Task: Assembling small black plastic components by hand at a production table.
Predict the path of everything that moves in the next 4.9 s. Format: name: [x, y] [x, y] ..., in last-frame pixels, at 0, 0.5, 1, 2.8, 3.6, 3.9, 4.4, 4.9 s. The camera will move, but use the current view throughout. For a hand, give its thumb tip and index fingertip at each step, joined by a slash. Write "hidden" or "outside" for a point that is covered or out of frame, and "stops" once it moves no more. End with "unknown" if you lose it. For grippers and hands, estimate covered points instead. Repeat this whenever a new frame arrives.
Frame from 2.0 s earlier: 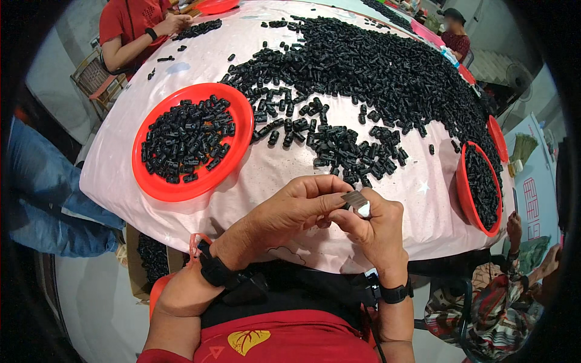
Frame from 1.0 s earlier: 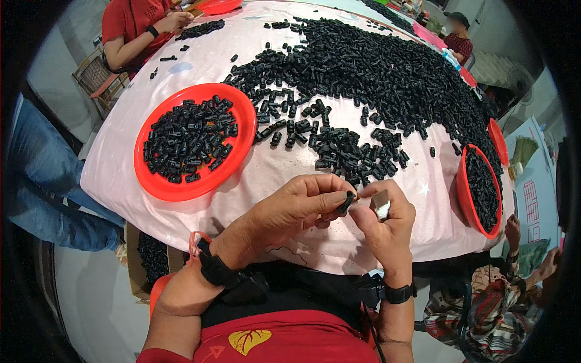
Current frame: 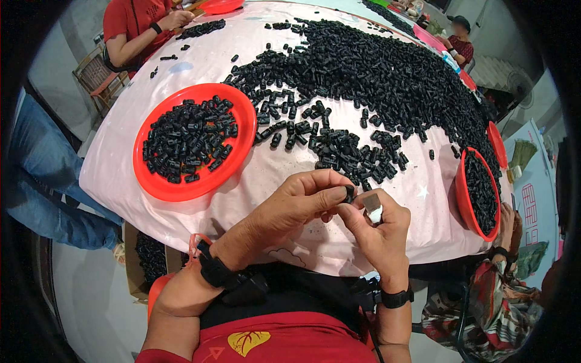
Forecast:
metal blade with white wrapped handle: [373, 207] [364, 203] [363, 204] [356, 205] [355, 205] [383, 206] [389, 201] [369, 204]
right hand: [344, 209]/[353, 203] [335, 213]/[349, 206] [334, 215]/[351, 207] [333, 213]/[345, 207] [334, 210]/[345, 206] [350, 203]/[359, 193] [357, 195]/[358, 195] [341, 206]/[350, 201]

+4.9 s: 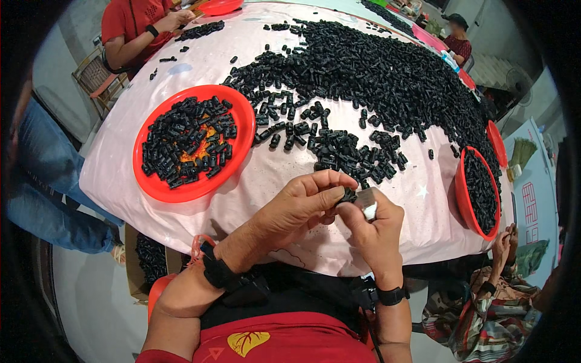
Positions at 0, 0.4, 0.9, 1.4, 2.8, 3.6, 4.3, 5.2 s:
small black plastic component: [347, 197] [343, 197] [321, 166] [339, 187] [347, 199] [350, 196] [348, 199] hidden
metal blade with white wrapped handle: [368, 203] [356, 200] [366, 205] [361, 203] [359, 202] stops
left hand: [343, 190]/[354, 184] [342, 191]/[354, 186] [317, 158]/[333, 155] [333, 180]/[348, 176] [342, 196]/[357, 189] [344, 197]/[358, 187] [344, 197]/[357, 188] [343, 200]/[356, 192]

